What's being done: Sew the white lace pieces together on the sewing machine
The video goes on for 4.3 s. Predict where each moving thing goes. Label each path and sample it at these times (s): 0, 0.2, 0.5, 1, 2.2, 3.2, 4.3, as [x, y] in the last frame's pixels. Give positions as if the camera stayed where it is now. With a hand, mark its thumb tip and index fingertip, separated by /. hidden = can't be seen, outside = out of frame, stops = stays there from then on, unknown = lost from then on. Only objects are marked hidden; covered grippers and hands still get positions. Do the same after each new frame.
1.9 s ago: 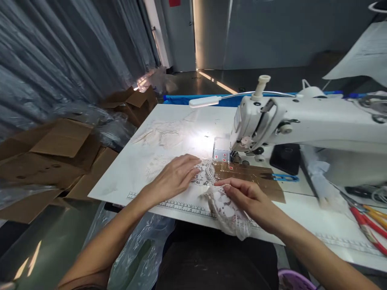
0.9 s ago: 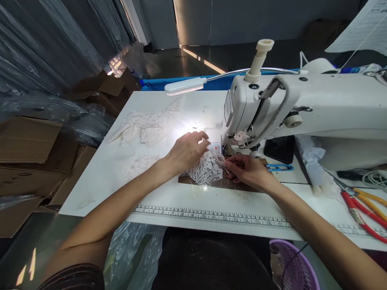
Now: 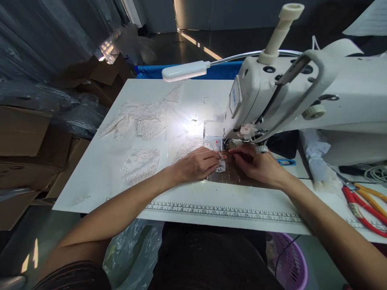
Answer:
left hand: [219, 166]/[222, 166] [220, 166]/[222, 166] [221, 164]/[222, 166] [220, 167]/[220, 169] [219, 164]/[221, 160] [219, 165]/[223, 156] [219, 156]/[225, 151]
right hand: [235, 160]/[227, 155] [234, 160]/[224, 154] [233, 163]/[223, 156] [235, 161]/[225, 153] [233, 172]/[221, 166] [232, 173]/[222, 165] [232, 169]/[223, 161]

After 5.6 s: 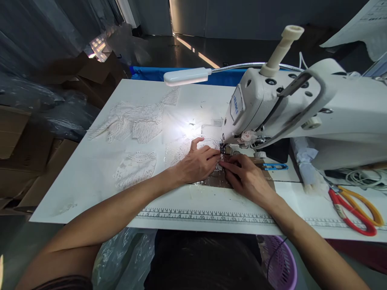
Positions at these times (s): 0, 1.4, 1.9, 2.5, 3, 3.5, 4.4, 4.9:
white lace piece: [208, 160] [203, 155] [203, 155] [201, 163] [198, 170] [198, 170] [198, 170] [213, 162]
left hand: [216, 162]/[222, 160] [184, 159]/[187, 145] [160, 170]/[162, 156] [175, 170]/[169, 170] [164, 162]/[163, 147] [151, 172]/[153, 160] [118, 163]/[121, 163] [205, 171]/[208, 164]

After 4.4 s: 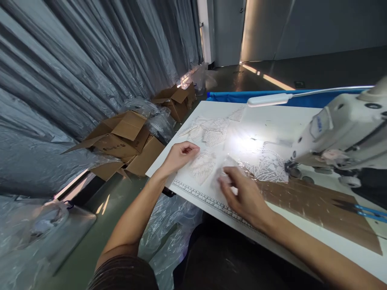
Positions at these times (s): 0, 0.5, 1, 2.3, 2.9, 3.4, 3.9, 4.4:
white lace piece: [264, 167] [279, 169] [274, 164] [274, 169] [274, 165] [276, 165] [277, 163] [275, 160]
white lace piece: [203, 167] [203, 159] stops
left hand: [200, 151]/[198, 152] [266, 178]/[270, 173] [285, 175]/[285, 175] [284, 167]/[284, 169] [286, 173]/[280, 175] [280, 177]/[283, 178] [275, 176]/[285, 186] [289, 173]/[286, 163]
right hand: [220, 182]/[217, 174] [276, 203]/[261, 193] [306, 183]/[295, 178] [306, 185]/[295, 179] [297, 185]/[286, 173] [333, 179]/[318, 175] [354, 208]/[346, 206] [302, 186]/[299, 189]

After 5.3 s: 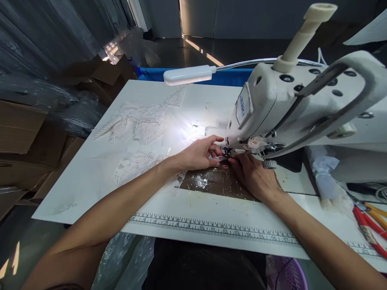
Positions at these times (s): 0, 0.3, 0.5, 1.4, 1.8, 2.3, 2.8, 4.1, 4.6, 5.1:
white lace piece: [214, 151] [216, 151] [216, 150] [215, 149] [214, 150] [216, 158] stops
blue thread snips: hidden hidden hidden hidden hidden [279, 174] [285, 179] stops
left hand: [223, 167]/[226, 146] [225, 161]/[225, 144] [224, 160]/[224, 145] [226, 161]/[226, 146] [223, 160]/[225, 148] [214, 164]/[214, 163] [227, 163]/[222, 160] [225, 162]/[221, 162] [223, 168]/[224, 166] [222, 170]/[223, 166]
right hand: [231, 162]/[235, 159] [231, 162]/[234, 158] [230, 162]/[233, 158] [227, 158]/[231, 157] [224, 158]/[228, 158] [265, 178]/[264, 171] [232, 163]/[231, 158] [241, 168]/[232, 160] [240, 169]/[228, 161] [244, 168]/[231, 159]

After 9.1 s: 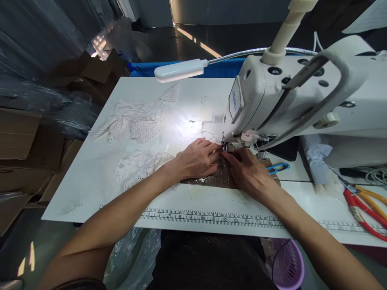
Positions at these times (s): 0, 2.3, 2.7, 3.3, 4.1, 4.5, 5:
white lace piece: [212, 148] [209, 134] stops
white lace piece: [141, 165] [198, 178] [224, 188] [206, 182] [203, 184] [198, 183] [201, 164]
left hand: [220, 164]/[219, 156] [210, 201]/[200, 198] [218, 205]/[223, 193] [215, 203]/[210, 192] [215, 180]/[220, 179] [214, 182]/[216, 182] [219, 157]/[214, 147]

